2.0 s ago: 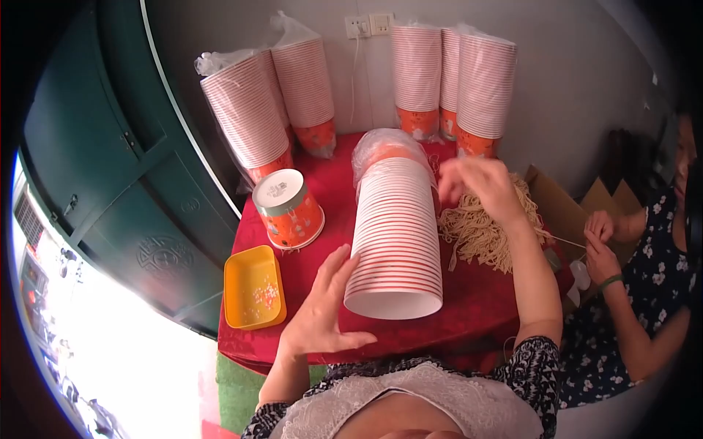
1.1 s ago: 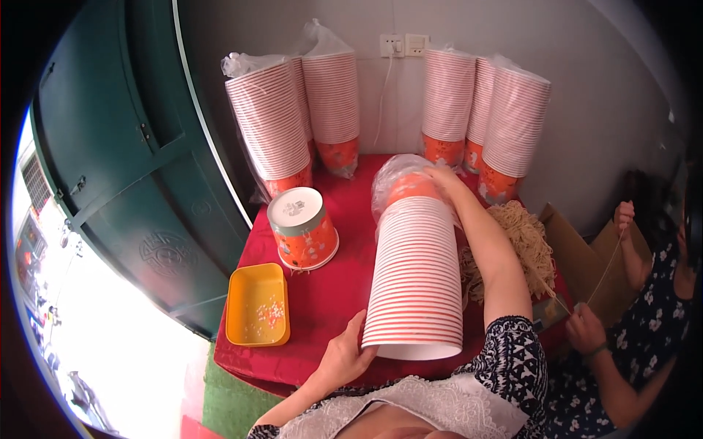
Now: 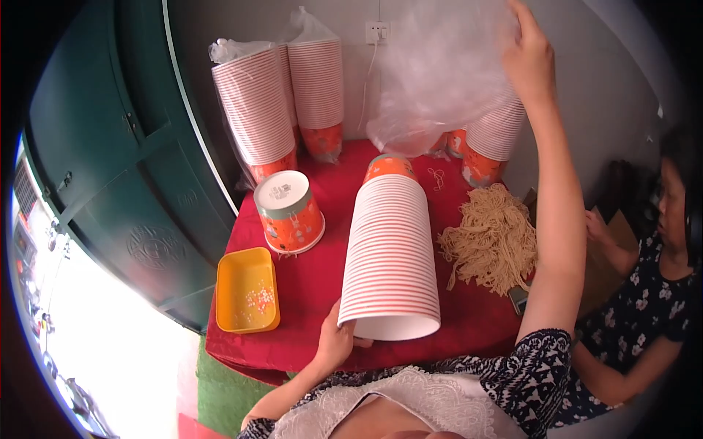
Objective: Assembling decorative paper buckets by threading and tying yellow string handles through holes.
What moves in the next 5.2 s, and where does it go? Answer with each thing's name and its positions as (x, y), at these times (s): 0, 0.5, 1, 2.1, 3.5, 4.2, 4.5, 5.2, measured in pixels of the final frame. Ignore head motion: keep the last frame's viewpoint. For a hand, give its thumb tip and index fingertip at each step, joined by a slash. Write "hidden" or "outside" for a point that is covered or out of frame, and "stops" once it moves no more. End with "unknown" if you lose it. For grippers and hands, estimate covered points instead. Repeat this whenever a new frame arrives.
stack of nested paper buckets: (390, 250) (385, 237) (386, 199) (393, 194) (410, 208) (403, 190) (392, 184) (372, 175)
clear plastic bag: (439, 77) (504, 303) (474, 330) (443, 344) (465, 314) (418, 299) (418, 287) (437, 250)
left hand: (353, 310)/(356, 296) (349, 284)/(360, 279) (357, 229)/(364, 225) (365, 233)/(360, 230) (351, 259)/(353, 247) stops
right hand: (508, 29)/(509, 10) (475, 284)/(499, 267) (432, 321)/(442, 305) (386, 324)/(383, 319) (392, 292)/(396, 280) (380, 249)/(382, 234) (376, 239)/(376, 221) (359, 229)/(362, 214)

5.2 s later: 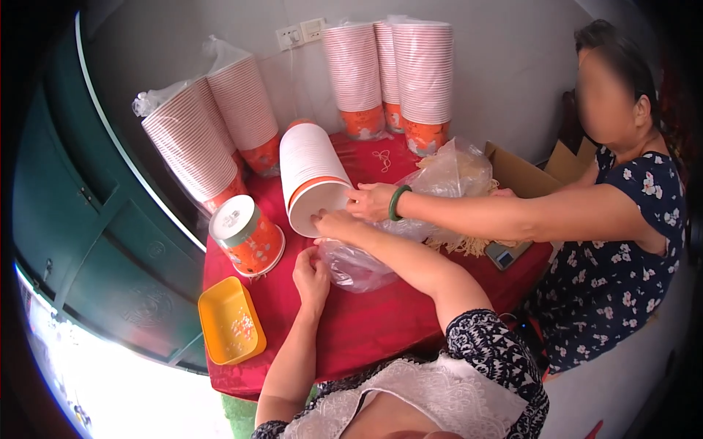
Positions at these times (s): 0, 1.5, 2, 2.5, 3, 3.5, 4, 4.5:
stack of nested paper buckets: (313, 176) (352, 162) stops
clear plastic bag: (401, 230) (413, 252) (396, 262) (392, 210) (547, 87) (566, 196) hidden hidden
left hand: (316, 259)/(316, 249) (296, 245)/(301, 246) (333, 258)/(337, 240) (317, 262)/(305, 237) (338, 340)/(336, 328) (349, 356)/(350, 345) (351, 361)/(351, 351) (352, 361)/(353, 352)
right hand: (318, 231)/(317, 216) (329, 301)/(324, 296) (334, 244)/(322, 181) (440, 130)/(426, 121) (523, 99)/(517, 88) (525, 193)/(521, 182) (523, 214)/(522, 211) (515, 208)/(522, 210)

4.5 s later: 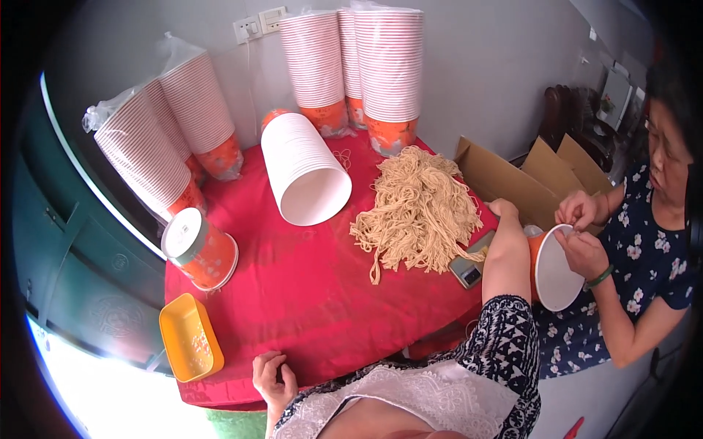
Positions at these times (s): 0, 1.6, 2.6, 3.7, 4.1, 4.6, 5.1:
orange paper bucket: hidden (293, 198) (278, 213) (261, 249) (262, 232) (258, 252) (257, 249)
left hand: (283, 367)/(283, 360) (268, 254)/(272, 255) (256, 282)/(224, 235) (222, 255)/(237, 242) (233, 260)/(239, 257) (223, 257)/(229, 261) (224, 252)/(227, 253)
right hand: (484, 203)/(491, 205) (322, 180)/(329, 176) (329, 210)/(324, 217) (310, 252)/(296, 235) (297, 259)/(308, 258) (305, 252)/(298, 258) (290, 273)/(291, 269)

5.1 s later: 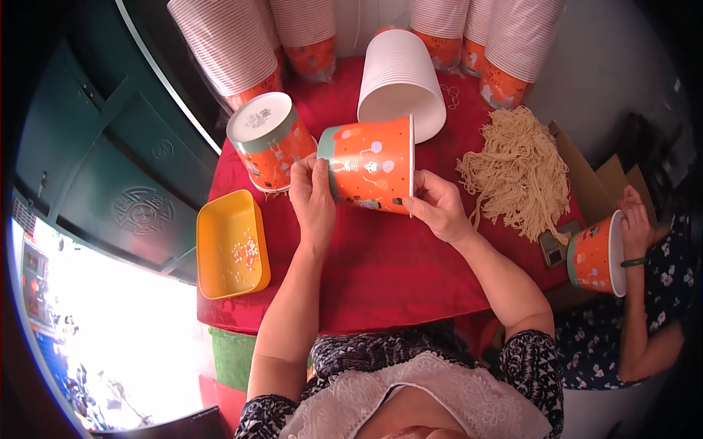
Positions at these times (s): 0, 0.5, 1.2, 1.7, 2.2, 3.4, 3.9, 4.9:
orange paper bucket: (368, 165) (365, 160) (379, 152) (379, 151) (377, 152) (375, 154) (375, 153) (366, 174)
left hand: (322, 161)/(322, 164) (388, 206)/(385, 198) (388, 200)/(384, 189) (387, 199)/(387, 190) (327, 198)/(320, 194) (368, 210)/(366, 198) (371, 202)/(367, 196) (214, 223)/(210, 214)
right hand: (405, 200)/(405, 196) (406, 190)/(407, 191) (396, 202)/(403, 195) (397, 199)/(403, 194) (398, 193)/(406, 192) (381, 203)/(388, 197) (383, 203)/(391, 198) (385, 225)/(381, 209)

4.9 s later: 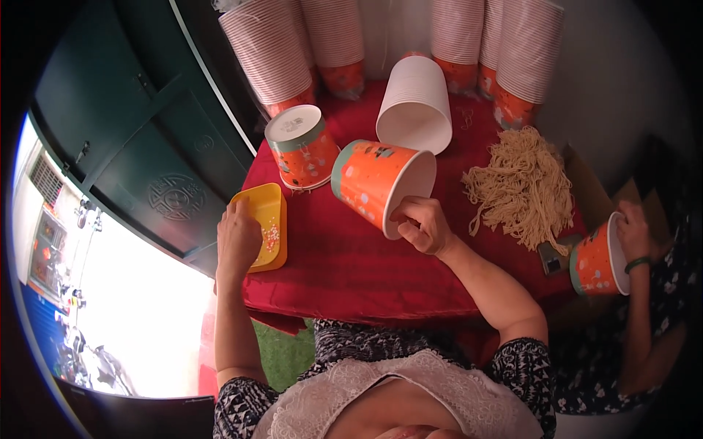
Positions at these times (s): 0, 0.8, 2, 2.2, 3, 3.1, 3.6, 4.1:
orange paper bucket: (383, 185) (381, 183) (384, 175) (386, 173) (387, 167) stops
left hand: (251, 218)/(248, 211) (349, 151)/(335, 159) (346, 177)/(334, 174) (354, 180)/(338, 168) (387, 207)/(380, 199) (387, 207)/(381, 198) (385, 208)/(380, 198) (383, 203)/(377, 195)
right hand: (396, 228)/(396, 218) (413, 212)/(398, 177) (402, 202)/(401, 192) (399, 203)/(400, 199) (393, 211)/(396, 208) stops

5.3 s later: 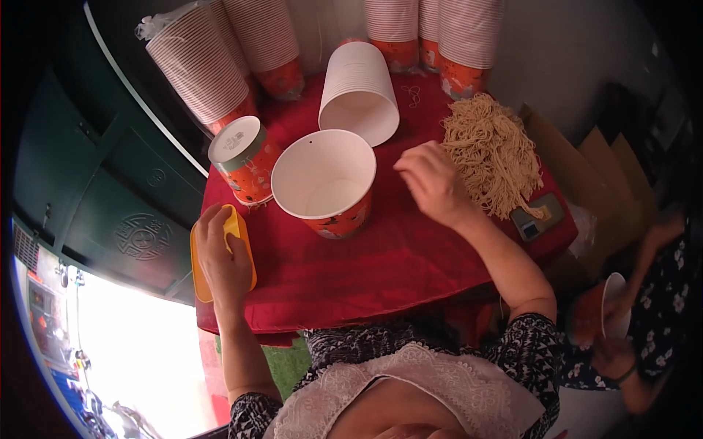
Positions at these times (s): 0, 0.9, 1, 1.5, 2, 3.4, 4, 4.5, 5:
orange paper bucket: (326, 182) (326, 182) (326, 182) (326, 182) (326, 182) (325, 173) (329, 161) (326, 158) (326, 156)
yellow string: hidden (439, 203) (439, 205) (424, 199) (411, 216) (401, 232) (389, 245) (381, 246) (380, 244)
left hand: (227, 237)/(227, 211) (292, 237)/(301, 213) (292, 236)/(301, 212) (300, 236)/(304, 217) (348, 246)/(343, 258) (320, 218)/(319, 210) (329, 199)/(335, 177) (340, 186)/(350, 178) (354, 193)/(364, 193)
right hand: (404, 173)/(403, 167) (448, 192)/(445, 188) (446, 194)/(444, 191) (382, 238)/(387, 233) (359, 257)/(363, 253) (353, 307)/(353, 300) (387, 210)/(399, 211) (376, 208)/(388, 208) (370, 202)/(380, 201)

